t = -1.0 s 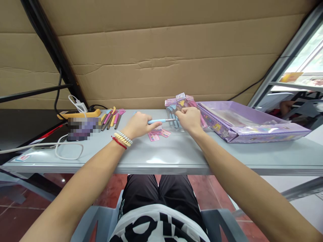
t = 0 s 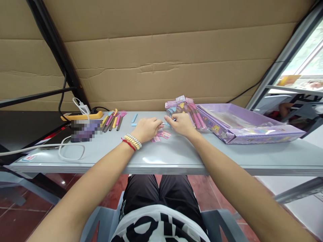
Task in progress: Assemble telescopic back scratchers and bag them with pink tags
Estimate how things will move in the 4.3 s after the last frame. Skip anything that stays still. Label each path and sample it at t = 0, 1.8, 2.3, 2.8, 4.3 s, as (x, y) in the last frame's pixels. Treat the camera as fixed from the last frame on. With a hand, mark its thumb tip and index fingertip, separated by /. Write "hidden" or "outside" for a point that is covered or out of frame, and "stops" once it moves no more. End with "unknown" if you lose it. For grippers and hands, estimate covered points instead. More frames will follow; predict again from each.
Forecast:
blue telescopic back scratcher: (163, 124) (174, 109) (170, 110) (174, 113) (156, 119)
left hand: (162, 125)/(159, 126) (117, 111)/(119, 110) (118, 111)/(118, 111) (141, 118)/(140, 120) (155, 120)/(155, 121)
right hand: (165, 117)/(175, 126) (259, 101)/(254, 107) (242, 106)/(244, 102) (234, 102)/(232, 101) (165, 120)/(172, 122)

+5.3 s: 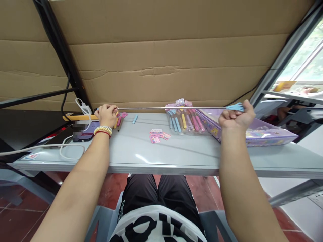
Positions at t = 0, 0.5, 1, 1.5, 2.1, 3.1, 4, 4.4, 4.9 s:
blue telescopic back scratcher: (171, 108) (173, 106) (168, 113) (168, 114) (152, 118) (159, 121) (168, 106) (178, 106) (180, 107)
left hand: (115, 109)/(118, 108) (112, 108)/(115, 108) (116, 112)/(116, 111) (120, 115)/(119, 115) (147, 120)/(146, 112) (157, 124)/(156, 123) (133, 111)/(136, 111) (121, 110)/(125, 108) (120, 111)/(123, 109)

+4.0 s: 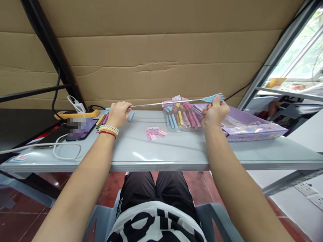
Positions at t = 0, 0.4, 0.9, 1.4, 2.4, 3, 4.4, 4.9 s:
blue telescopic back scratcher: (164, 103) (174, 103) (176, 103) (175, 108) (154, 115) (143, 114) (154, 115) (151, 116)
left hand: (129, 108)/(131, 108) (116, 107)/(120, 105) (115, 109)/(118, 107) (119, 111)/(122, 110) (153, 117)/(151, 119) (144, 116)/(144, 118) (154, 117)/(152, 121) (151, 117)/(150, 121)
right hand: (220, 94)/(214, 102) (254, 101)/(242, 105) (257, 102)/(250, 103) (256, 105)/(254, 97) (167, 111)/(166, 105) (198, 109)/(199, 107) (191, 115)/(194, 116) (216, 123)/(223, 120)

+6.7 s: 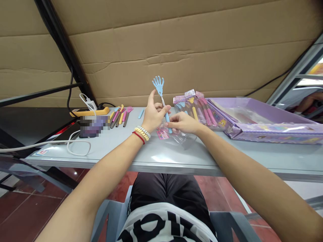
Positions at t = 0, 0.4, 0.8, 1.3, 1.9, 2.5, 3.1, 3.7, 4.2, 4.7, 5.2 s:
blue telescopic back scratcher: (164, 104) (168, 100) (164, 102) (164, 105) (172, 100) (166, 105) (161, 106) (163, 106) (164, 104) (164, 105) (165, 102)
clear plastic bag: (179, 136) (179, 134) (177, 132) (167, 121) (167, 116) (161, 112) (162, 119) (138, 96) stops
left hand: (170, 105)/(156, 89) (164, 117)/(167, 100) (165, 133)/(173, 116) (157, 122)/(159, 110) (157, 118)/(156, 114) (159, 116)/(165, 107) (163, 113)/(161, 115) (143, 101)/(144, 103) (138, 95)/(140, 100) (142, 96)/(143, 98) (139, 93)/(143, 98)
right hand: (163, 127)/(173, 130) (165, 120)/(169, 125) (166, 120)/(169, 124) (169, 116)/(172, 123) (173, 112)/(174, 118) (170, 115)/(172, 119) (169, 117)/(171, 120) (174, 107)/(179, 116) (175, 107)/(181, 113) (174, 108)/(181, 113) (176, 106)/(181, 112)

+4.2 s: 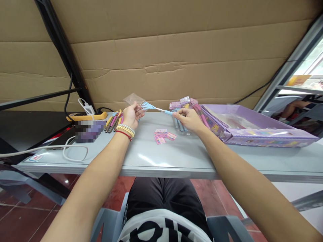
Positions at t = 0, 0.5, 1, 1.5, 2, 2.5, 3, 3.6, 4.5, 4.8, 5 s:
clear plastic bag: (134, 100) (135, 102) (136, 101) (138, 102) (142, 104) (138, 102) (140, 104) (143, 102) (138, 102) (136, 103) (138, 104)
left hand: (136, 101)/(138, 106) (140, 102)/(142, 104) (138, 100)/(141, 104) (140, 100)/(141, 104) (144, 97)/(147, 105) (140, 100)/(144, 104) (147, 101)/(149, 105) (159, 107)/(157, 113) (150, 100)/(148, 106) (143, 99)/(142, 105) (141, 99)/(142, 105)
right hand: (171, 113)/(178, 118) (171, 114)/(177, 119) (173, 112)/(178, 118) (170, 115)/(176, 120) (170, 114)/(176, 120) (170, 112)/(177, 119) (170, 113)/(177, 120) (168, 115)/(173, 119) (167, 119)/(170, 120) (172, 126)/(167, 116) (174, 128)/(167, 114)

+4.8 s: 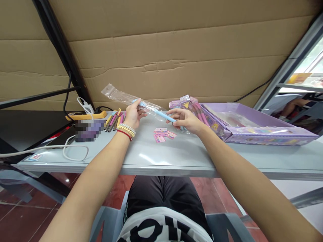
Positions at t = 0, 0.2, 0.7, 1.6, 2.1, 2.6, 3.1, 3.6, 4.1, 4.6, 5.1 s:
blue telescopic back scratcher: (157, 112) (156, 112) (154, 111) (151, 111) (151, 109) (155, 114) (157, 118) (154, 113) (149, 112) (157, 113) (159, 108)
clear plastic bag: (135, 102) (137, 103) (143, 106) (145, 107) (147, 106) (153, 110) (155, 116) (153, 110) (147, 109) (155, 106) (157, 100)
left hand: (142, 97)/(142, 104) (141, 97)/(141, 104) (146, 99)/(146, 106) (153, 102)/(151, 110) (159, 107)/(157, 113) (162, 111)/(159, 117) (166, 117)/(159, 120) (161, 115)/(159, 116) (157, 112)/(154, 113) (166, 116)/(162, 114) (167, 116)/(164, 110)
right hand: (172, 125)/(167, 115) (173, 127)/(166, 113) (172, 128)/(164, 114) (168, 127)/(166, 118) (167, 127)/(166, 119) (163, 134)/(164, 129) (162, 136)/(167, 132) (162, 132)/(166, 126) (164, 132)/(164, 131) (163, 127)/(168, 128) (162, 124)/(170, 125)

